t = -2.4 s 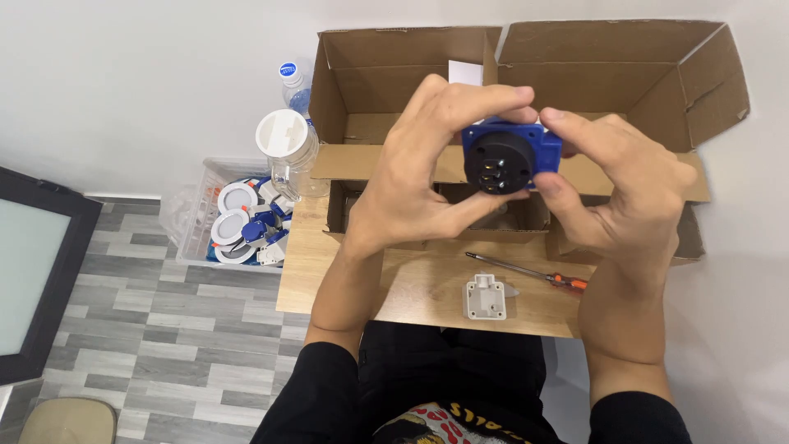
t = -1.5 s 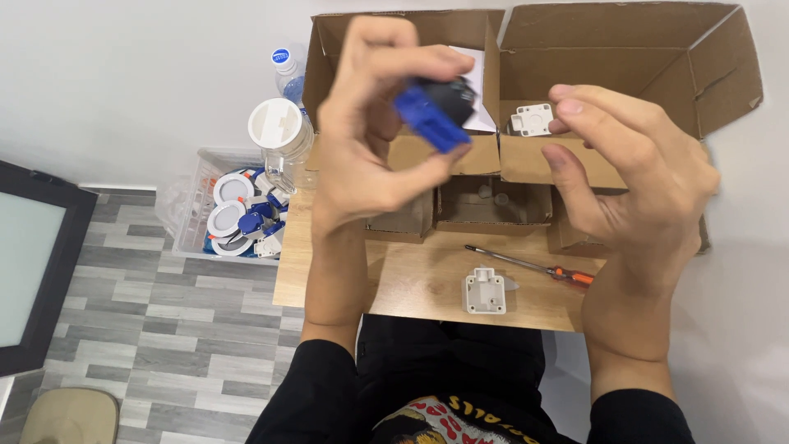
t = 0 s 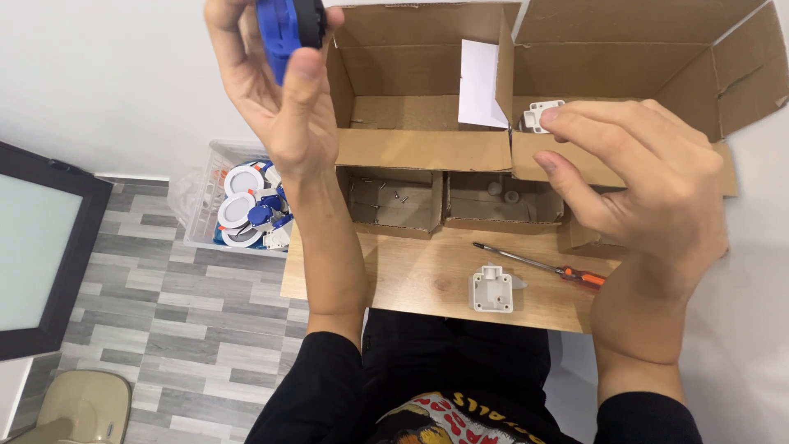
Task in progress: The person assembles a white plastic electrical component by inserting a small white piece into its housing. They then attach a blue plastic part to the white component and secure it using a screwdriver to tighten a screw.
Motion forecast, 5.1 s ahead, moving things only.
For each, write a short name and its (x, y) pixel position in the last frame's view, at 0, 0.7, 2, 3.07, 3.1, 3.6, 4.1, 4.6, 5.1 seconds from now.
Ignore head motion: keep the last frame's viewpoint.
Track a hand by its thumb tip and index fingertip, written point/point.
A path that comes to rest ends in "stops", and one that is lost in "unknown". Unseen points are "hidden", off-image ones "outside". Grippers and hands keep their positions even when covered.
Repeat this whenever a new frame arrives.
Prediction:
blue and black socket part: (291, 27) (307, 29) (387, 84) (364, 115) stops
white plastic socket housing: (492, 291) (492, 291) hidden (561, 203) (561, 200) (583, 215) (581, 179) (569, 187) (573, 194)
left hand: (310, 51)/outside (316, 44)/outside (389, 106)/(393, 77) (537, 200)/(553, 144) (543, 211)/(561, 148) (554, 232)/(607, 135) (546, 231)/(574, 114) (567, 240)/(553, 139) (564, 238)/(558, 150)
right hand: (543, 136)/(550, 122) (535, 143)/(542, 131) (476, 341)/(455, 284) (532, 221)/(561, 173) (533, 215)/(569, 172) (549, 253)/(630, 247) (544, 250)/(670, 197) (546, 222)/(635, 138) (535, 219)/(629, 148)

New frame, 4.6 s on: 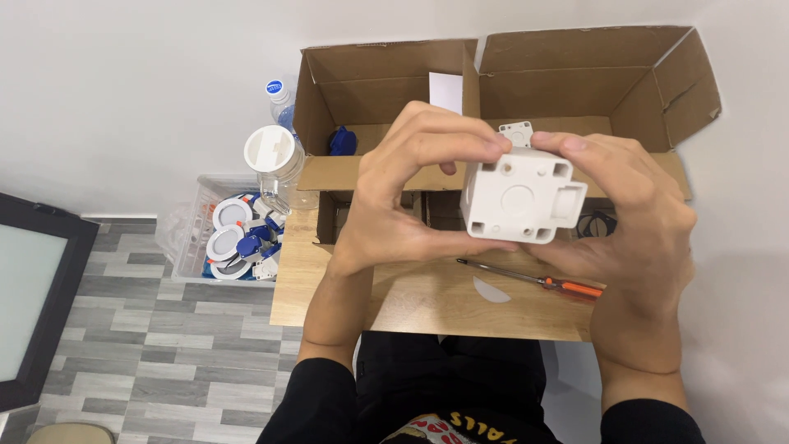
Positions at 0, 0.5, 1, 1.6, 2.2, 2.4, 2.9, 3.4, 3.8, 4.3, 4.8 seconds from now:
white plastic socket housing: (518, 195) (521, 201) (516, 200) (444, 282) (454, 296) (454, 298) (457, 302) stops
thin white plastic piece: (491, 291) (491, 291) (491, 291) (491, 291) (489, 304) (499, 316) (492, 308) (470, 308) stops
left hand: (522, 243)/(496, 154) (518, 241)/(501, 163) (527, 244)/(502, 150) (457, 312)/(434, 257) (467, 312)/(445, 274) (468, 313)/(446, 275) stops
right hand: (506, 229)/(571, 149) (497, 227)/(567, 158) (502, 213)/(565, 160) (493, 298)/(499, 268) (484, 335)/(497, 307) (502, 333)/(505, 323) (508, 309)/(506, 297) (479, 309)/(477, 301) (476, 308)/(475, 301) stops

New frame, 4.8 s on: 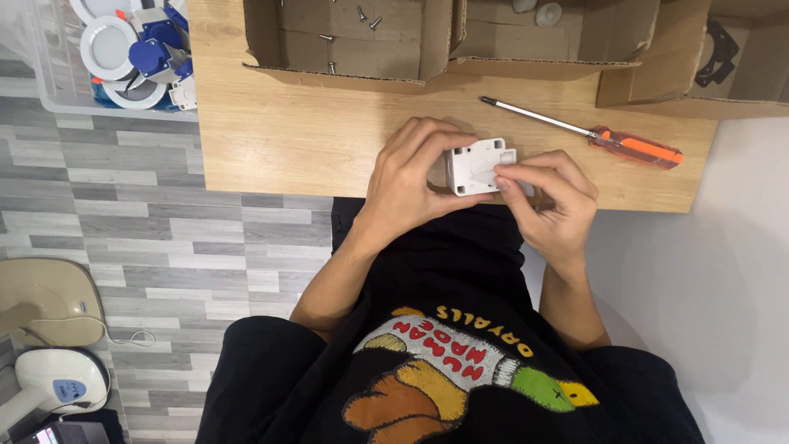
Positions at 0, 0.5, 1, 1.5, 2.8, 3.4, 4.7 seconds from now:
thin white plastic piece: (501, 175) (499, 176) (499, 176) (498, 175) (497, 172) (519, 163) (528, 154)
left hand: (495, 193)/(478, 137) (495, 190)/(478, 137) (496, 191)/(479, 138) (492, 191)/(478, 137) (489, 189)/(476, 139) (489, 188)/(472, 138) (498, 212)/(489, 129)
right hand: (499, 173)/(500, 167) (500, 170)/(502, 163) (498, 170)/(502, 166) (499, 168)/(501, 163) (498, 169)/(502, 159) (532, 163)/(531, 153) (505, 149)/(505, 139)

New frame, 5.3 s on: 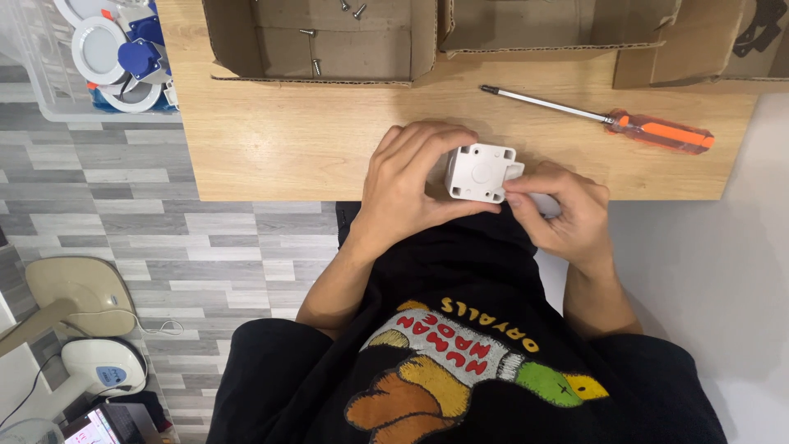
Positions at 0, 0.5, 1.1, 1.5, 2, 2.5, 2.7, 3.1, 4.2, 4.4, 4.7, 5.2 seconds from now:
thin white plastic piece: (533, 199) (528, 197) (525, 199) (527, 199) (525, 200) (527, 200) (523, 203) (540, 189) (528, 155) stops
right hand: (506, 184)/(503, 181) (504, 185)/(503, 177) (500, 188)/(499, 181) (502, 188)/(503, 181) (500, 190)/(501, 182) (498, 186)/(499, 180) (493, 190)/(491, 185) (513, 180)/(511, 173) (499, 148)/(497, 151) stops

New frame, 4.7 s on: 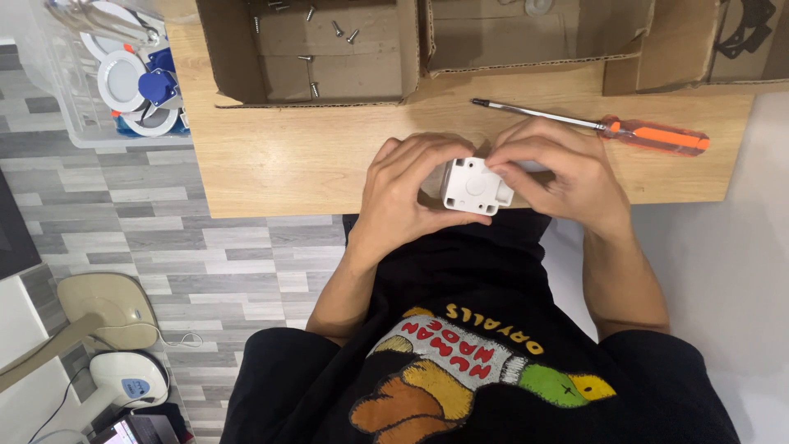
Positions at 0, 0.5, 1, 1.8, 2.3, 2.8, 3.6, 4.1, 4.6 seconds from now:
thin white plastic piece: (519, 165) (520, 164) (519, 166) (523, 167) (521, 167) (525, 168) (528, 169) (537, 159) (509, 155)
right hand: (492, 160)/(490, 162) (489, 156)/(488, 161) (489, 159)/(487, 161) (493, 162)/(490, 167) (492, 163)/(490, 168) (494, 164)/(490, 169) (493, 164)/(492, 164) (522, 153)/(523, 149) (506, 161)/(506, 135)

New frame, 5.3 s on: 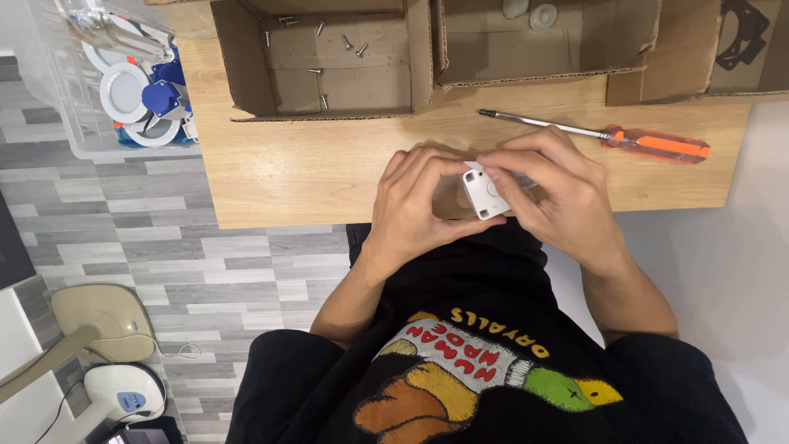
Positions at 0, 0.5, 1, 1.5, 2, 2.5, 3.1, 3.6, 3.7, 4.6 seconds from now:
thin white plastic piece: (491, 170) (488, 167) (488, 165) (484, 167) (485, 168) (486, 168) (489, 168) (499, 169) (519, 171) (510, 186)
left hand: (500, 214)/(470, 168) (498, 213)/(469, 167) (501, 213)/(471, 167) (500, 212)/(468, 166) (501, 214)/(469, 168) (499, 212)/(465, 168) (500, 214)/(468, 167) (501, 213)/(471, 167) (501, 214)/(471, 166) (496, 213)/(488, 149)
right hand: (488, 163)/(480, 161) (487, 161)/(477, 161) (489, 157)/(478, 157) (486, 156)/(476, 158) (488, 159)/(479, 161) (488, 158)/(478, 162) (490, 156)/(481, 159) (494, 160)/(484, 164) (499, 165)/(491, 167) (506, 186)/(503, 176)

